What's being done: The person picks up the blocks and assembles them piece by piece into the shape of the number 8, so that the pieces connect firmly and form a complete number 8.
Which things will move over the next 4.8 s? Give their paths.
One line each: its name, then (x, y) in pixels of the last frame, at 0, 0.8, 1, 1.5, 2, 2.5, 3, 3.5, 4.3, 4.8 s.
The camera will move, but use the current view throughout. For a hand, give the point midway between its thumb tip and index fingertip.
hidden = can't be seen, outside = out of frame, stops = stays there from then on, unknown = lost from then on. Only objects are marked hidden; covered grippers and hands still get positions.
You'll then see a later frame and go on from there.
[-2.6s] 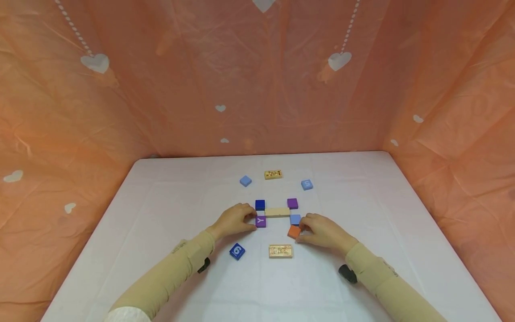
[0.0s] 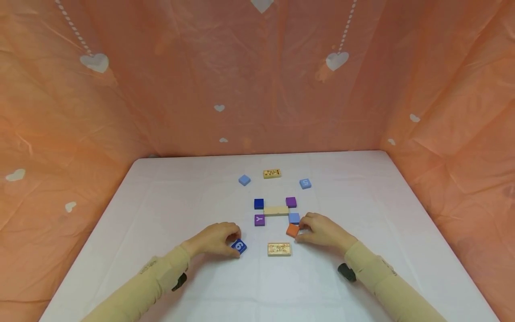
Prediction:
dark blue square tile with a 6: (239, 246) (249, 238) (252, 237) (255, 234) (258, 234) stops
left hand: (236, 249) (247, 240) (249, 238) (254, 235) stops

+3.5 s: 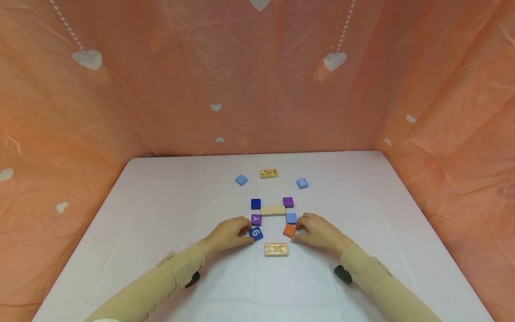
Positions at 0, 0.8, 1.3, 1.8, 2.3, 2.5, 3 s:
right hand: (291, 236) (291, 236) (291, 236) (291, 236) (295, 229) (299, 220) (306, 192)

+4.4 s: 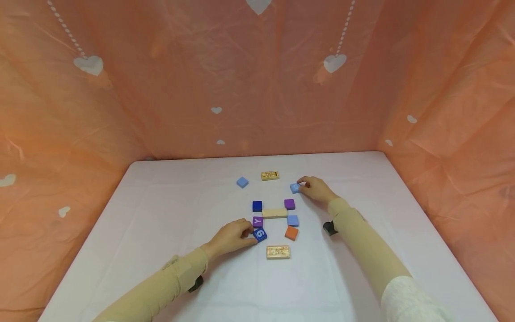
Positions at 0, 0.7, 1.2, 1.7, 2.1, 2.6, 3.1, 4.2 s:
light blue square tile with a white mark: (295, 188) (286, 192) stops
left hand: (252, 238) (253, 238) (252, 238) (252, 237) (252, 238) (252, 237) (252, 237) (241, 212)
right hand: (295, 186) (285, 191) stops

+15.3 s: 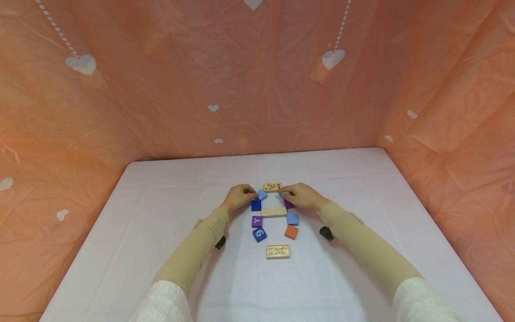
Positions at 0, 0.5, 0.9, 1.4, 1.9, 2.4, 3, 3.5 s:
right hand: (277, 195) (276, 210) (275, 231) (277, 248) (278, 252) (277, 247) (276, 244) (276, 243)

